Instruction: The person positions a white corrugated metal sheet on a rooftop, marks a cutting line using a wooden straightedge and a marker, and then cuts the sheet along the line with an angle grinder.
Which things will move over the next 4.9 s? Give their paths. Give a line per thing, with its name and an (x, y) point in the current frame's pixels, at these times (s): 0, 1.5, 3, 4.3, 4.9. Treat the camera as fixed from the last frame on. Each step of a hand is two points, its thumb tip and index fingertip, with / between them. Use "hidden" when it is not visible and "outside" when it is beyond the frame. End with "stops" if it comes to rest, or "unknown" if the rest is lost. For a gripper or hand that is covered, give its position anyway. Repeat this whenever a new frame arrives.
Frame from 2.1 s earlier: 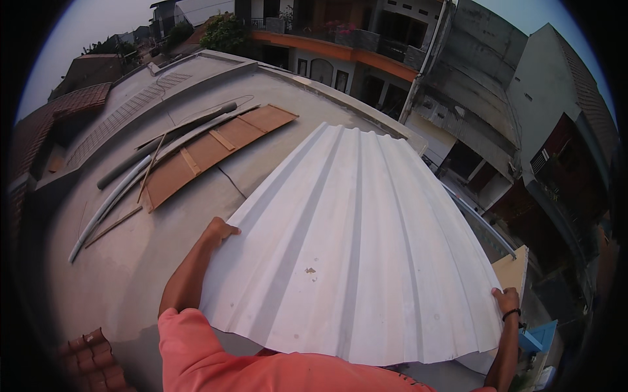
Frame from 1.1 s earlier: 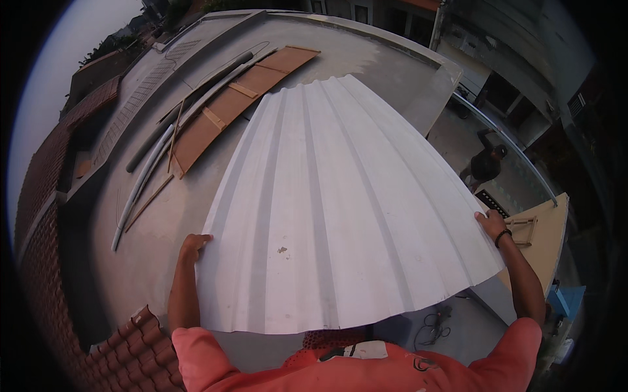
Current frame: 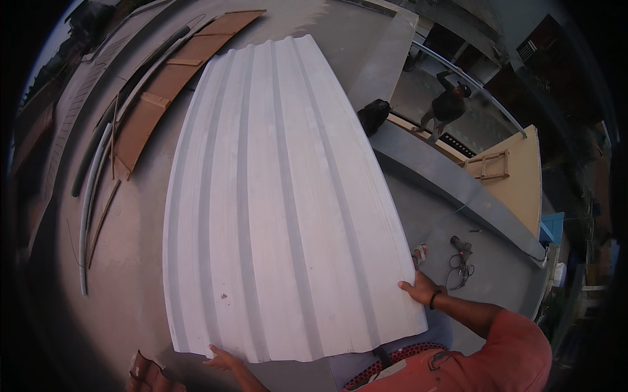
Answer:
white corrugated metal sheet: (280, 186) (288, 207) (313, 172) stops
left hand: (208, 342)/(204, 353) (318, 311)/(316, 313) (319, 318)/(310, 314) (427, 266)/(431, 259) (410, 297)/(417, 295)
right hand: (399, 284)/(409, 273) (395, 258)/(397, 251) (457, 307)/(456, 307) (406, 287)/(414, 285) (426, 322)/(427, 326)

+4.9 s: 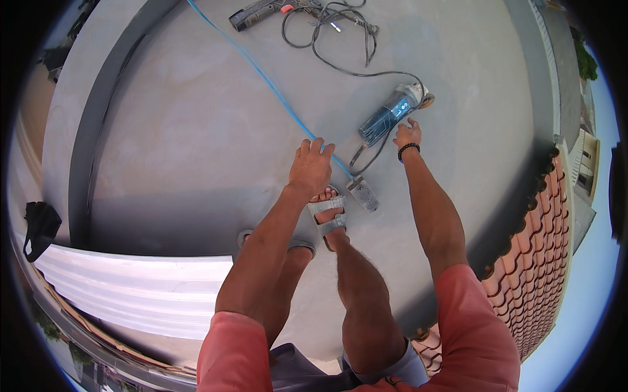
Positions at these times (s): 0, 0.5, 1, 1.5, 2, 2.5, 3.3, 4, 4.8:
angle grinder's black power cord: (339, 44) (337, 46) (348, 74) (378, 109) (394, 143) (396, 140) (451, 154) (437, 137) (434, 152)
power strip with blue cable: (363, 194) (363, 194) (363, 194) (363, 194) (363, 194) (363, 194) (363, 194) (364, 195) (335, 153)
left hand: (322, 164)/(329, 144) (340, 92)/(339, 76) (332, 45)/(327, 41) (389, 145)/(381, 142) (375, 137)/(382, 132) (295, 74)/(300, 66) (476, 70)/(485, 70) (353, 176)/(369, 170) (327, 139)/(341, 127)
right hand: (401, 124)/(409, 120) (420, 106)/(413, 113) (414, 166)/(408, 171) (392, 106)/(395, 81) (426, 162)/(429, 134) (485, 195)/(487, 177) (487, 187)/(496, 182) (411, 184)/(411, 175) (393, 176)/(397, 175)

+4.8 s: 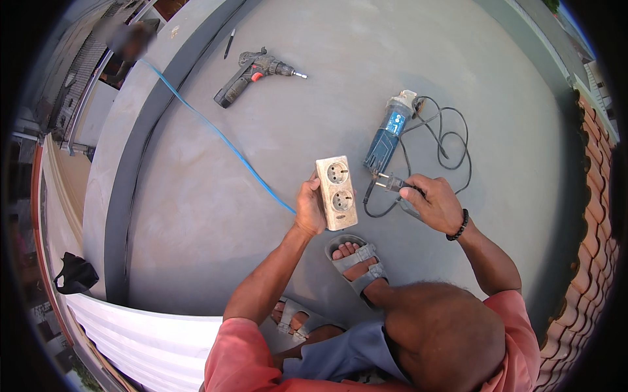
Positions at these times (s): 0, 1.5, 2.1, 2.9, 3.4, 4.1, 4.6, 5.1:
angle grinder's black power cord: (442, 147) (412, 213) stops
black and white marker: (230, 43) (230, 43) (257, 29) (319, 76) hidden hidden hidden hidden
left hand: (319, 179)/(337, 166) (245, 160)/(221, 151) (251, 150)/(220, 145) (204, 354)/(195, 344) outside outside outside outside
right hand: (403, 192)/(411, 192) (259, 78)/(268, 79) (257, 26)/(262, 30) (317, 91)/(317, 97) outside outside unknown

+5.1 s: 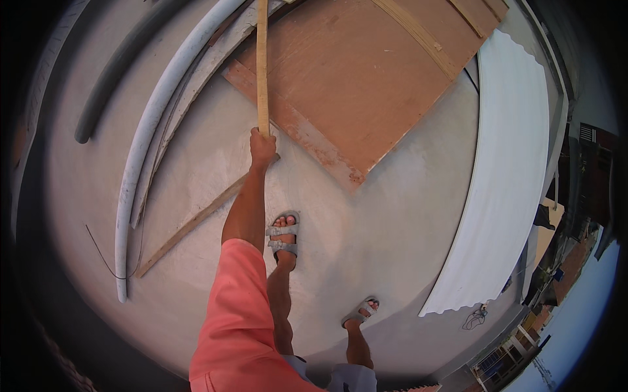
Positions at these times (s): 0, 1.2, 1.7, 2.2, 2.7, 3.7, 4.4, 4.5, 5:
black and white marker: hidden outside (489, 381) (493, 343) (481, 312) stops
light wooden straightedge: (262, 59) (503, 388) (480, 380) (477, 350) (462, 320) stops
left hand: (273, 138)/(260, 131) (470, 382)/(466, 368) (453, 369)/(453, 363) (436, 342)/(436, 337) (423, 320)/(420, 316) stops
right hand: (412, 384)/(410, 384) outside/(473, 391) (478, 378)/(482, 374) (487, 340)/(489, 337) (478, 309)/(478, 308) stops

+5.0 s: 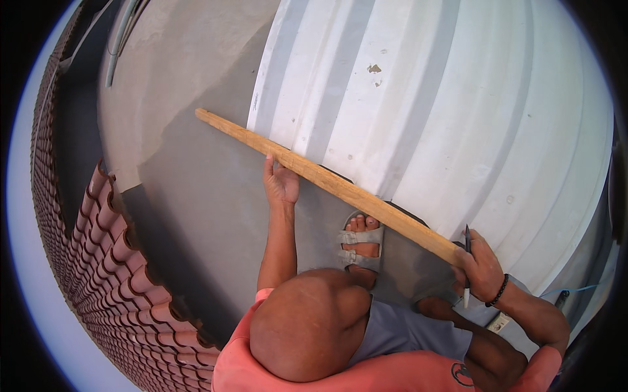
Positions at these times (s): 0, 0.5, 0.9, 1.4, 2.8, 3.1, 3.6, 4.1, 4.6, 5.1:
light wooden straightedge: (332, 183) (330, 183) (336, 189) (336, 190) (350, 199) (350, 200) (343, 196) (337, 188) stops
left hand: (268, 154)/(276, 144) (264, 142)/(275, 133) (264, 144)/(268, 137) stops

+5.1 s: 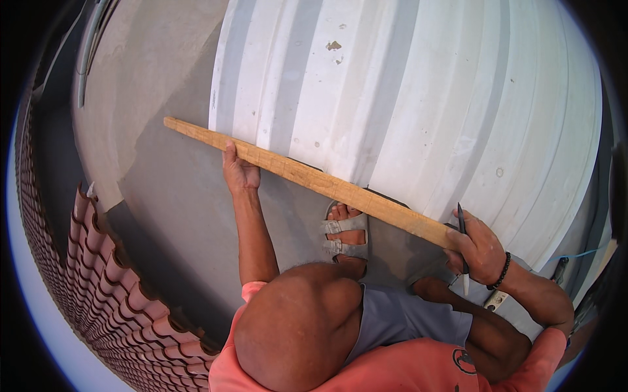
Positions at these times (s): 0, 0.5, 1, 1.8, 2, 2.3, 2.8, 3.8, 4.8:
black and white marker: (463, 249) (463, 248) (464, 248) (463, 249) (462, 249) (464, 248) (468, 243) (484, 218) (482, 222)
light wooden straightedge: (312, 178) (314, 180) (307, 177) (313, 180) (311, 180) (311, 178) (297, 168) (301, 142) (312, 148)
left hand: (227, 142)/(233, 132) (228, 144)/(233, 133) (231, 143)/(233, 133) (227, 144)/(232, 133) (227, 144)/(231, 134) (229, 143)/(232, 133) (231, 135)/(226, 128) (216, 125)/(230, 124) (209, 118)/(216, 118)
right hand: (454, 251)/(453, 230) (452, 251)/(453, 231) (454, 252)/(454, 233) (453, 250)/(454, 232) (452, 251)/(452, 232) (453, 252)/(454, 232) (453, 249)/(455, 228) (469, 222)/(470, 202) (467, 228)/(468, 207)

